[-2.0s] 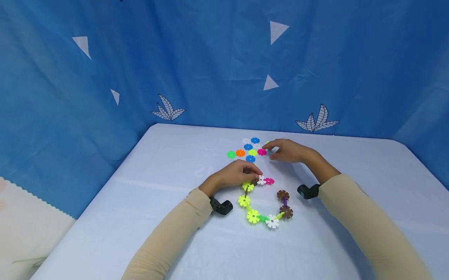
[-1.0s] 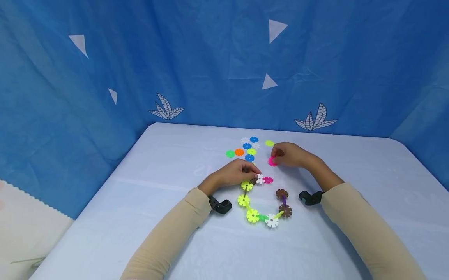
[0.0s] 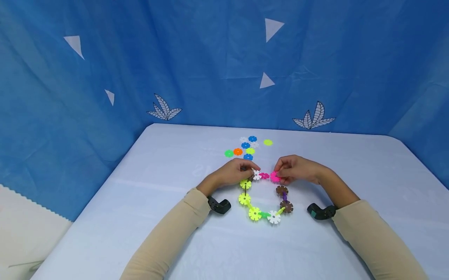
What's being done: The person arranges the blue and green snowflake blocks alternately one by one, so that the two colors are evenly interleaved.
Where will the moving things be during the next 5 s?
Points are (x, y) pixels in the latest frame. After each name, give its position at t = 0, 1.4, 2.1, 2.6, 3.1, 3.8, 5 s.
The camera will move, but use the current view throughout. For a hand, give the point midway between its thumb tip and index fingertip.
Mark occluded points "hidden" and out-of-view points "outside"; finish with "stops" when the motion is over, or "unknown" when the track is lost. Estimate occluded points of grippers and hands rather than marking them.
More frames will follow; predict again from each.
pink snowflake block: (275, 177) (270, 178) (266, 177) (265, 177) (266, 177) (264, 177) (258, 178)
neon yellow snowflake block: (268, 142) (268, 142) (268, 142) (267, 143) (276, 153) (276, 173) (265, 179)
right hand: (276, 176) (271, 176) (273, 156) (268, 144) (276, 155) (279, 173) (269, 182)

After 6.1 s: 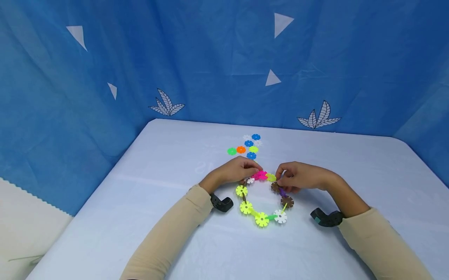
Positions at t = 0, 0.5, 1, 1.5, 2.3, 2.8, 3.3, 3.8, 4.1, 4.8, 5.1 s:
ring of interlocked snowflake blocks: (264, 199) (266, 199) (267, 199) (270, 200) stops
right hand: (278, 184) (281, 184) (282, 182) (280, 178) (280, 177) (279, 177) (279, 177) (279, 177) (279, 176) (276, 170) (264, 165)

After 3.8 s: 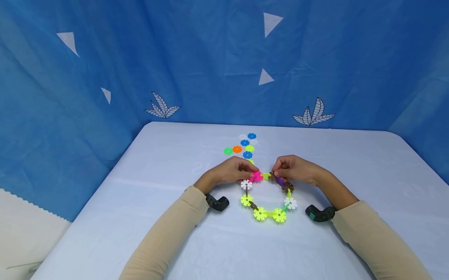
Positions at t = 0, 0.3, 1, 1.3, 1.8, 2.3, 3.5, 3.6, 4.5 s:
ring of interlocked snowflake blocks: (269, 197) (269, 197) (268, 197) (268, 197) (267, 198) (267, 200) (264, 204) stops
pink snowflake block: (257, 177) (258, 176) (256, 176) (256, 177) (255, 179) (254, 180) (249, 186) (248, 186) (244, 190)
neon yellow snowflake block: (266, 176) (266, 176) (265, 176) (265, 176) (264, 178) (263, 179) (257, 183) (257, 183) (252, 185)
neon yellow snowflake block: (251, 162) (251, 162) (251, 162) (251, 162) (253, 164) (256, 168) (273, 177) (273, 177) (266, 179)
right hand: (274, 175) (274, 174) (271, 169) (260, 164) (253, 166) (256, 169) (276, 177) (276, 178) (270, 182)

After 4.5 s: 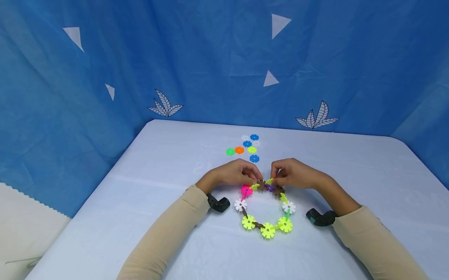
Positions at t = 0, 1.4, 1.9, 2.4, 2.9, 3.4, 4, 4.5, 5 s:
neon yellow snowflake block: (269, 181) (263, 180) (260, 175) stops
blue snowflake block: (254, 159) (254, 159) (255, 159) (259, 161) (267, 166) (267, 170) stops
right hand: (273, 184) (269, 174) (258, 162) (262, 164) (267, 165) (268, 168) (266, 169) (265, 171) (263, 149)

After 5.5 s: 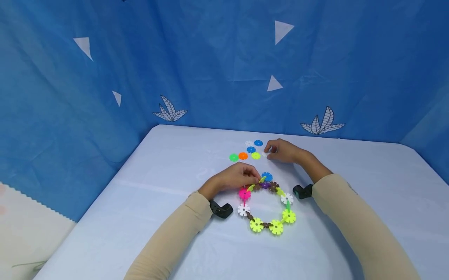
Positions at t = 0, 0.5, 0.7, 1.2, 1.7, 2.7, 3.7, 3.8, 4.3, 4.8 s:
white snowflake block: (265, 153) (270, 159) (273, 162) (275, 170) (276, 172) (273, 173) (270, 171) stops
right hand: (266, 155) (272, 159) (275, 162) (277, 171) (279, 172) (276, 173) (273, 172) (272, 172) (268, 172) (257, 160)

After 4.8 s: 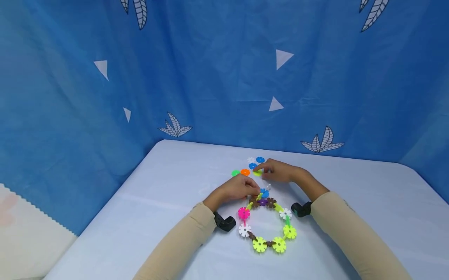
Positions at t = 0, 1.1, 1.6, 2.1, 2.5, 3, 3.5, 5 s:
pink snowflake block: (243, 213) (243, 213) (243, 214) (242, 215) (241, 216) (241, 217) (240, 217) (239, 224)
neon yellow snowflake block: (250, 206) (249, 205) (249, 206) (248, 207) (246, 208) (246, 209) (245, 208) (244, 215)
neon yellow snowflake block: (260, 197) (259, 196) (258, 196) (257, 197) (255, 197) (255, 198) (254, 197) (252, 203)
blue snowflake block: (264, 193) (264, 192) (263, 193) (262, 194) (261, 194) (260, 195) (260, 195) (256, 198)
white snowflake block: (268, 187) (268, 187) (267, 188) (266, 188) (265, 189) (264, 190) (264, 190) (259, 192)
neon yellow snowflake block: (257, 173) (275, 182) (272, 182) (273, 184) (272, 185) (270, 186) (268, 187) (263, 188)
right hand: (259, 175) (276, 180) (274, 180) (274, 182) (273, 183) (271, 184) (269, 185) (262, 163)

